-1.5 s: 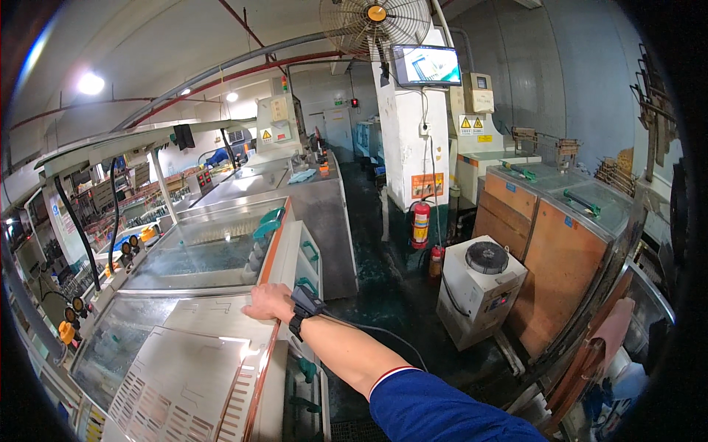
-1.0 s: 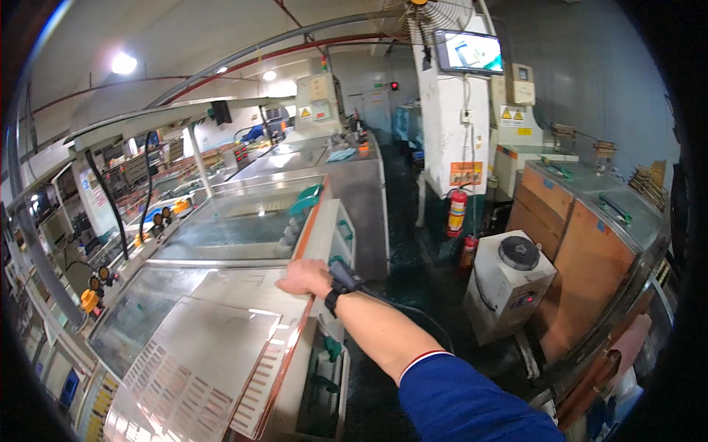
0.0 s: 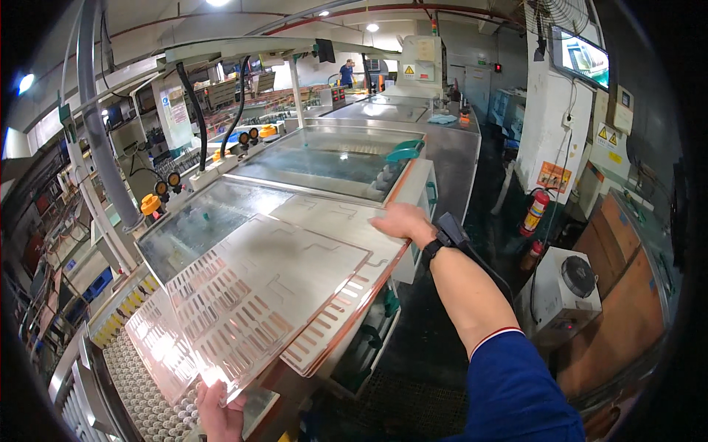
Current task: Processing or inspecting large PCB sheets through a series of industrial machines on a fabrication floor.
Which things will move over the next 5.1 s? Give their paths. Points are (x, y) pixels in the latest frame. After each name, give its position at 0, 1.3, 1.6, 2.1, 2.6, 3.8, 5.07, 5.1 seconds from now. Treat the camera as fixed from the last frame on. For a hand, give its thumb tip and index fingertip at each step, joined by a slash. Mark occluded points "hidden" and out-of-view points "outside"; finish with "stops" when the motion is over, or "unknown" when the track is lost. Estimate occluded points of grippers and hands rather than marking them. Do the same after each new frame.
white PCB sheet with copper pattern: (263, 293) (259, 293) (258, 294) (258, 294) (256, 295) (121, 352) (157, 378) (159, 376)
left hand: (232, 396)/(219, 377) (219, 380)/(216, 363) (219, 380)/(216, 362) (216, 380)/(217, 366) (216, 381)/(214, 363) (115, 427)/(110, 415) (151, 441)/outside (152, 441)/outside

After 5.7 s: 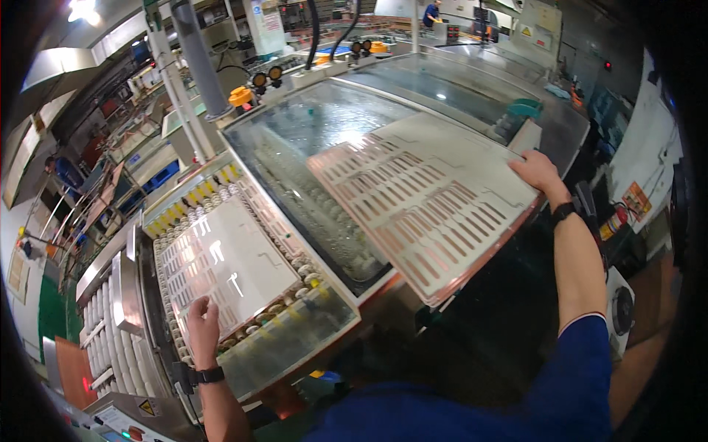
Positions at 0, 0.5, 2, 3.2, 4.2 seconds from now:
white PCB sheet with copper pattern: (426, 199) (421, 195) (379, 211) (385, 210) (388, 208)
left hand: (211, 308)/(205, 302) (348, 271)/(363, 267) (343, 325)/(327, 312) (335, 324)/(333, 319) (340, 324)/(334, 324)
right hand: (512, 163)/(524, 161) (503, 167)/(521, 170) (502, 169)/(512, 164) stops

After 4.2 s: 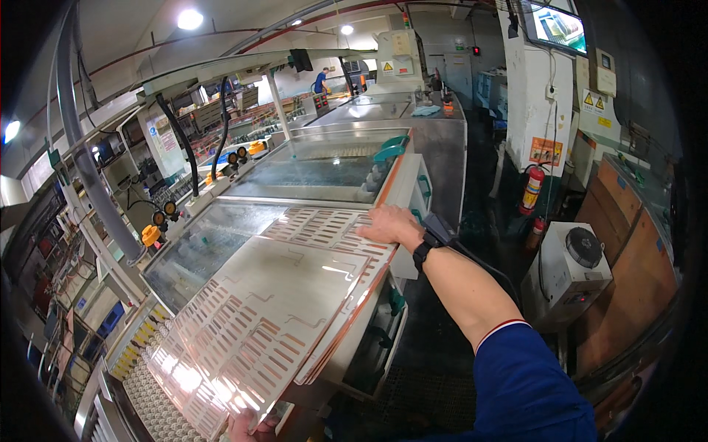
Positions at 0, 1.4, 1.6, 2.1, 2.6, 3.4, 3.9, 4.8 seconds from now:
white PCB sheet with copper pattern: (271, 313) (267, 313) (266, 313) (265, 316) (264, 316) (263, 315) (210, 342) (170, 393)
left hand: (262, 416)/(261, 417) (259, 416)/(258, 412) (254, 414)/(257, 409) (240, 423)/(243, 415) (238, 417)/(233, 414) (252, 419)/(247, 407) (172, 429)/(166, 413) outside
right hand: (361, 231)/(374, 219) (362, 231)/(375, 219) (361, 231)/(375, 219) (362, 231)/(376, 219) (361, 230)/(376, 218) (362, 230)/(377, 217) (370, 226)/(381, 215) (375, 224)/(385, 214)

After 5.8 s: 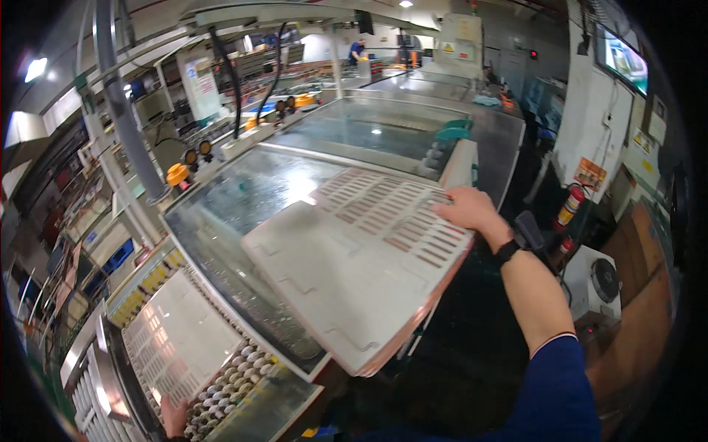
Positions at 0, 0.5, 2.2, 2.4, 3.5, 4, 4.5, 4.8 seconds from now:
white PCB sheet with copper pattern: (183, 340) (372, 283) hidden hidden hidden hidden hidden hidden
left hand: (179, 402)/(166, 396) (468, 384)/(457, 363) (453, 129)/(447, 130) (445, 146)/(436, 144) (517, 134)/(514, 136) (518, 134)/(515, 136) (520, 139)/(515, 141) (520, 148)/(514, 149)
right hand: (438, 208)/(449, 200) (504, 204)/(501, 194) (523, 99)/(521, 100) (516, 88)/(516, 90) (512, 82)/(505, 81) (505, 86)/(503, 84) (501, 80)/(501, 74) (502, 83)/(498, 78)

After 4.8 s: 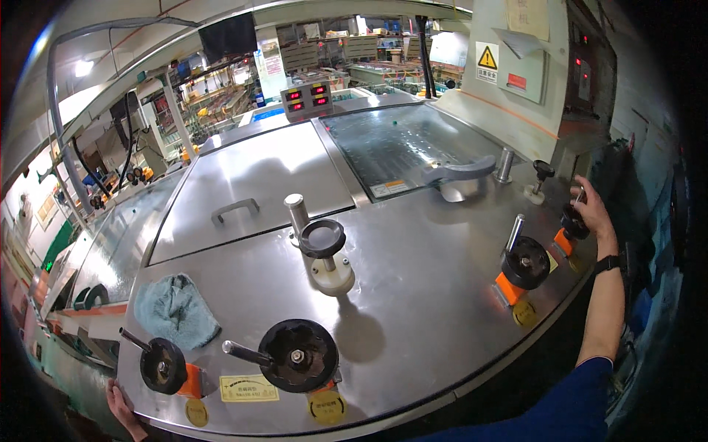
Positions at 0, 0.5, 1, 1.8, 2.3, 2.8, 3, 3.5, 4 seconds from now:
black handwheel with metal crank: (574, 222) (573, 221) (575, 220) (453, 299) (453, 299) hidden hidden hidden hidden
black handwheel with metal crank: (298, 356) (298, 356) (298, 356) (282, 356) (310, 352) (278, 355) stops
left hand: (112, 387)/(110, 377) (113, 385)/(112, 376) (114, 388)/(114, 380) (127, 393)/(126, 383) (128, 393)/(128, 382) (108, 388)/(112, 375) (104, 386)/(105, 375) (97, 384)/(100, 380) (109, 388)/(112, 384)
right hand: (575, 203)/(573, 179) (582, 201)/(587, 194) (595, 212)/(600, 211) (267, 363)/(283, 350) (390, 333)/(378, 347) (343, 382)/(370, 353) (205, 393)/(226, 378) (171, 315)/(200, 304) (166, 323)/(182, 310)

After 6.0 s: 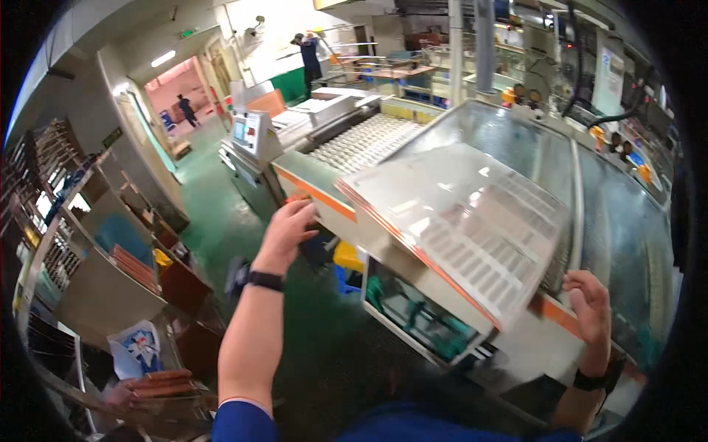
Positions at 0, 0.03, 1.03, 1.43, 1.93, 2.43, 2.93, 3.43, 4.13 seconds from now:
white PCB sheet with copper pattern: (459, 219) (459, 219) (446, 199) (436, 187) (370, 129) (388, 159) (403, 172) stops
left hand: (311, 208)/(313, 206) (319, 196)/(320, 196) (365, 160)/(372, 165) (364, 147)/(377, 148) (316, 130)/(324, 129) (338, 154)/(341, 155) (357, 169)/(358, 170) (361, 166)/(357, 170) (363, 184)/(369, 165)
right hand: (573, 293)/(570, 280) (571, 286)/(567, 274) (547, 308)/(554, 314) (557, 324)/(565, 335) (557, 326)/(558, 344) (549, 323)/(553, 341) (542, 313)/(549, 332) (546, 318)/(550, 335) (547, 320)/(552, 336)

